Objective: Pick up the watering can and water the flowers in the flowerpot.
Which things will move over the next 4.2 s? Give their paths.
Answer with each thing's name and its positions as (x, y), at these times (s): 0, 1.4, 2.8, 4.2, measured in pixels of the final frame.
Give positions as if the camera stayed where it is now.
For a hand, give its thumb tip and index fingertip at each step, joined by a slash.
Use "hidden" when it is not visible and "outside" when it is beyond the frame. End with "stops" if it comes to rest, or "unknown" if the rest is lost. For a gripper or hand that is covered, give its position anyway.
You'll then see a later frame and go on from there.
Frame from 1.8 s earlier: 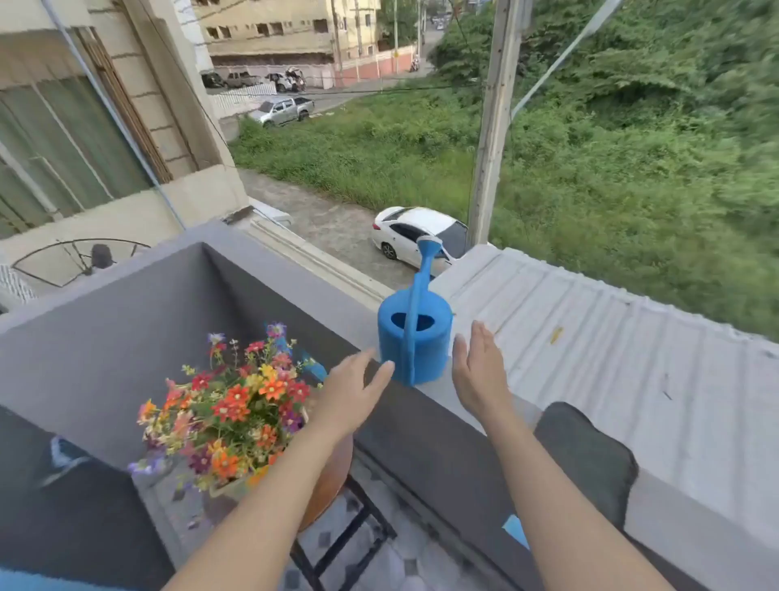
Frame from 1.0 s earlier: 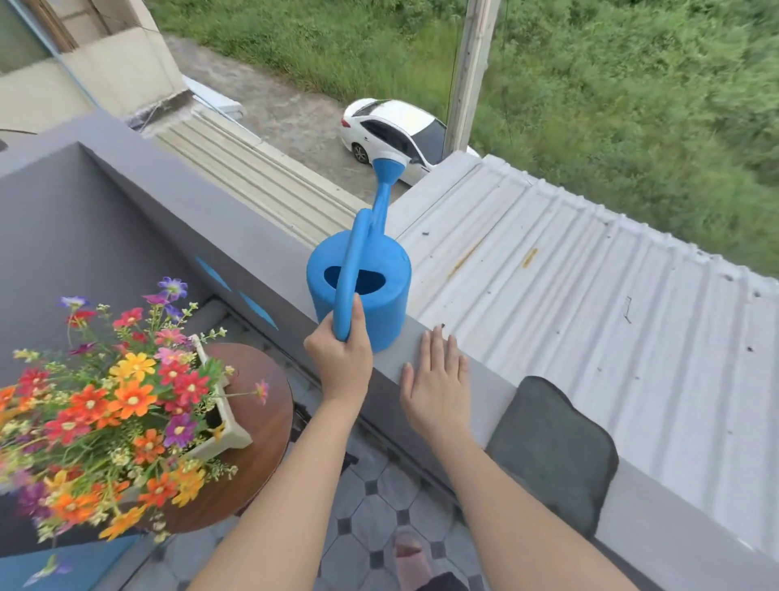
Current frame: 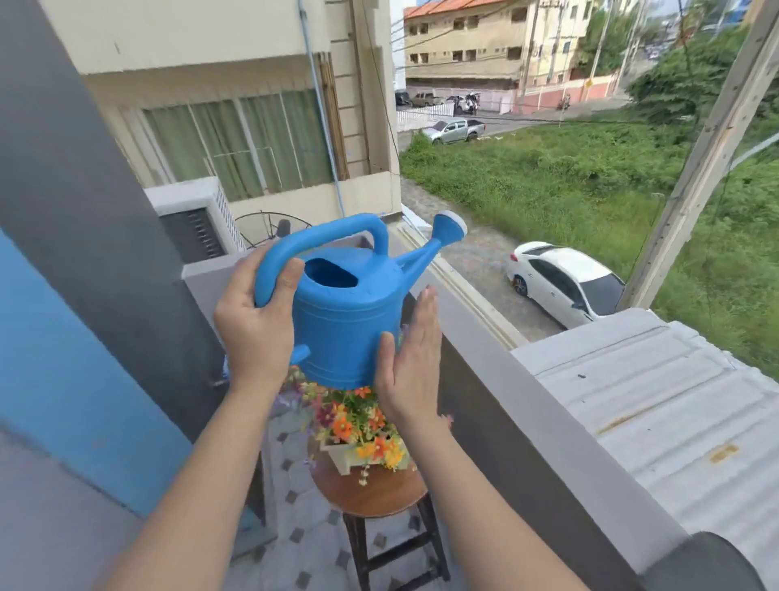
blue watering can: (346, 312) (90, 476) (102, 447) (91, 456)
left hand: (291, 256)/(279, 244) (68, 338)/(71, 336) (86, 294)/(93, 288) (105, 290)/(108, 285)
right hand: (387, 328)/(426, 291) (93, 516)/(217, 424) (115, 467)/(234, 381) (119, 461)/(228, 386)

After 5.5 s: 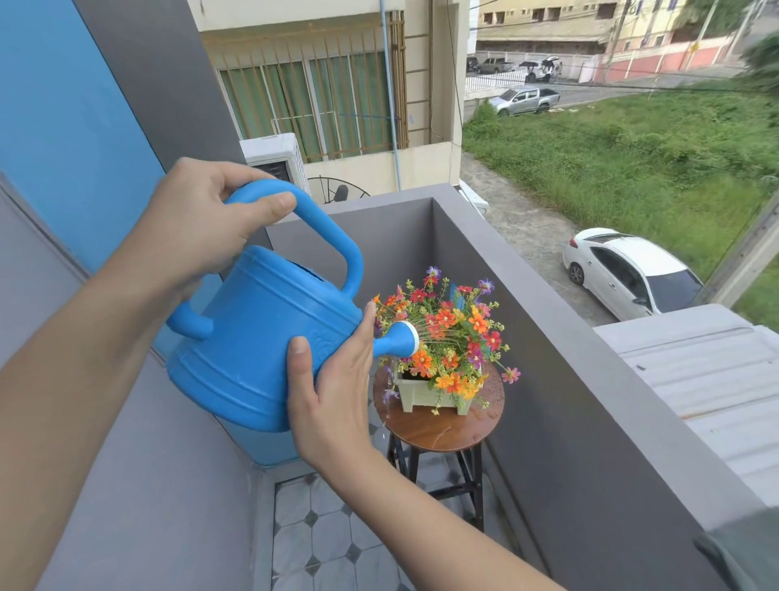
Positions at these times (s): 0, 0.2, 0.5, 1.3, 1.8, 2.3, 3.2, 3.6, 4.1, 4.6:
blue watering can: (265, 338) (280, 328) (256, 334) (263, 317) (299, 322) (300, 346) (276, 368) (243, 440) (287, 524) (313, 531)
left hand: (293, 188)/(295, 189) (297, 178)/(300, 180) (287, 185)/(289, 185) (275, 166)/(277, 166) (311, 170)/(318, 174) (300, 205)/(305, 204) (190, 327)/(196, 335) (188, 442)/(184, 474) (271, 531)/(274, 546) (300, 545)/(301, 557)
right hand: (295, 341)/(369, 300) (308, 328)/(380, 291) (289, 336)/(362, 299) (301, 309)/(361, 280) (336, 312)/(391, 281) (340, 332)/(383, 299) (276, 375)/(331, 325) (245, 448)/(277, 398) (293, 527)/(298, 492) (317, 537)/(321, 511)

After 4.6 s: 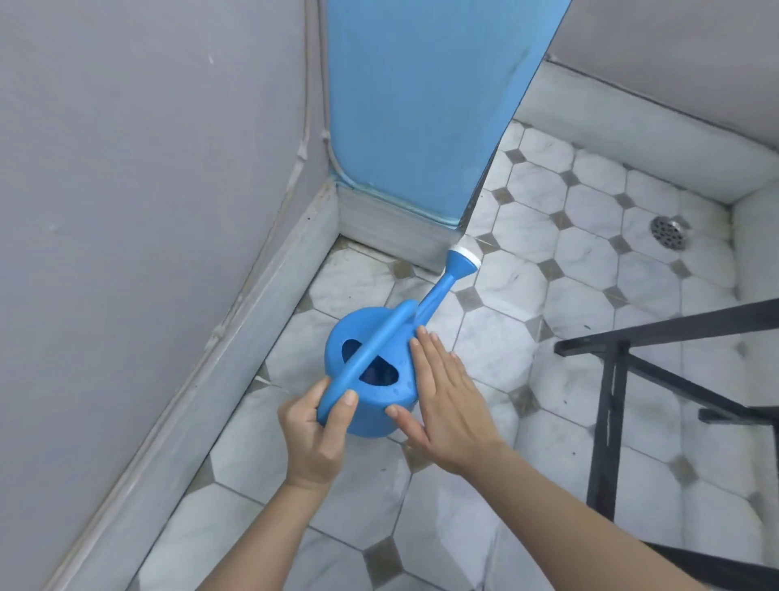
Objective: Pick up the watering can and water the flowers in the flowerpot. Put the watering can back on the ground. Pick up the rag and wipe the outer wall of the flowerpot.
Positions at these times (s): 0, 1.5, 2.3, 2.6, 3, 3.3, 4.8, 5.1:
blue watering can: (374, 366) (681, 465) stops

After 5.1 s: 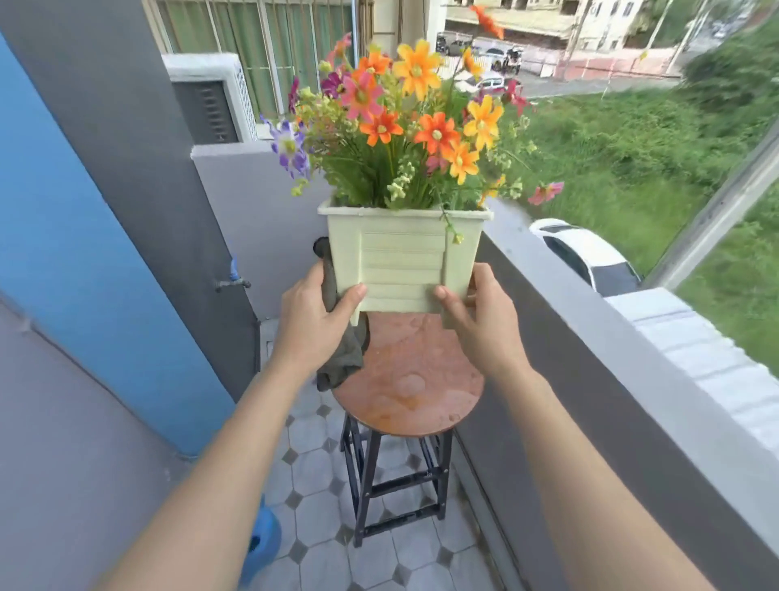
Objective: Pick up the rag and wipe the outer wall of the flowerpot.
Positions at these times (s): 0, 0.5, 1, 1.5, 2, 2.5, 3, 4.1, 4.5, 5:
pale green flowerpot with colorful flowers: (405, 219) outside hidden hidden hidden hidden hidden hidden hidden outside
left hand: (361, 281)/(347, 268) outside unknown
right hand: (436, 284)/(454, 288) outside unknown

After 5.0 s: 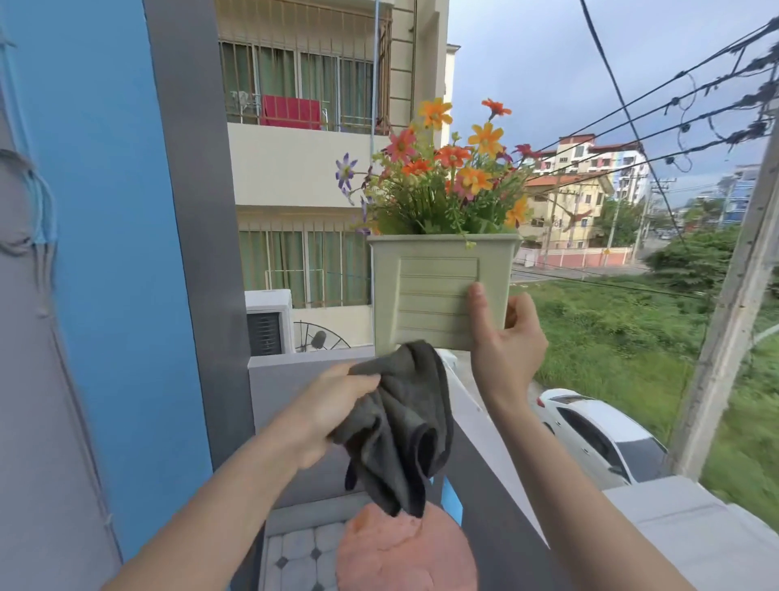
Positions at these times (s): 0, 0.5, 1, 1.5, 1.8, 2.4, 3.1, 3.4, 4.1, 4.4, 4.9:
pale green flowerpot with colorful flowers: (442, 250) (437, 270) (417, 249) (416, 219) (417, 214) (436, 232) (438, 236) (429, 235) (391, 236) (404, 247) (414, 241)
dark gray rag with yellow underside: (399, 424) (332, 410) (359, 320) (371, 298) (380, 292) (345, 315) (350, 314) (360, 314) (350, 306) (363, 308) (372, 306)
left hand: (377, 380)/(393, 371) (318, 363)/(332, 364) (404, 362)/(390, 298) (393, 331)/(392, 288) (415, 331)/(405, 279) (355, 285)/(378, 299) (344, 255)/(354, 252) (345, 251)/(353, 275) (330, 258)/(315, 264) (353, 272)/(325, 259) (354, 266)/(328, 265)
right hand: (480, 283)/(497, 327) (472, 303)/(497, 347) (458, 284)/(482, 332) (467, 264)/(490, 311) (466, 258)/(488, 305) (486, 273)/(475, 297) (503, 274)/(482, 267) (500, 264)/(470, 284) (436, 282)/(421, 275) (409, 301)/(456, 267) (436, 280)/(464, 297)

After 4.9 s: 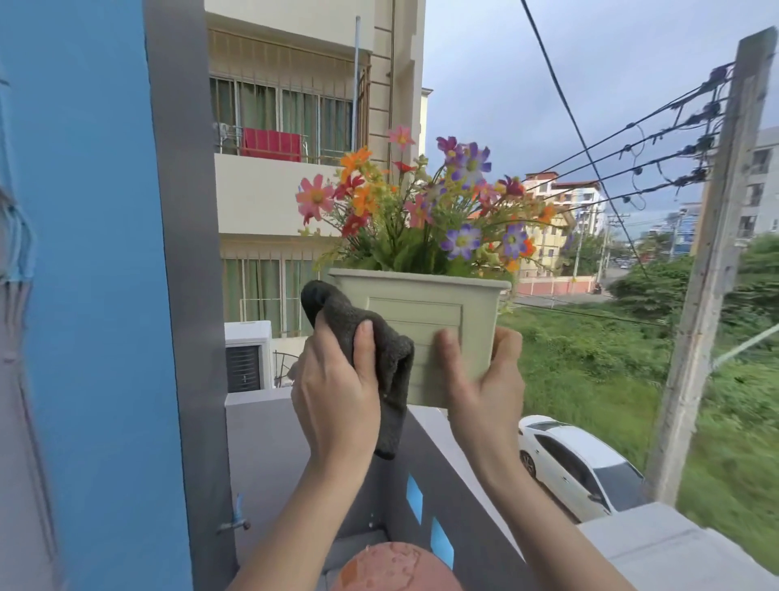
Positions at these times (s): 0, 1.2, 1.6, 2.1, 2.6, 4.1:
pale green flowerpot with colorful flowers: (421, 292) (437, 256) (440, 271) (427, 289) (440, 285) (460, 265)
dark gray rag with yellow underside: (380, 356) (389, 369) (361, 315) (394, 289) (366, 275) (384, 336)
left hand: (365, 319)/(333, 314) (397, 339)/(348, 320) (345, 285)/(324, 260) (392, 275)/(423, 260) (366, 273)/(405, 254) (367, 350)/(402, 306)
right hand: (445, 331)/(470, 346) (483, 292)/(491, 317) (482, 311)/(490, 340) (458, 323)/(473, 352) (477, 319)/(488, 348) (505, 302)/(511, 332)

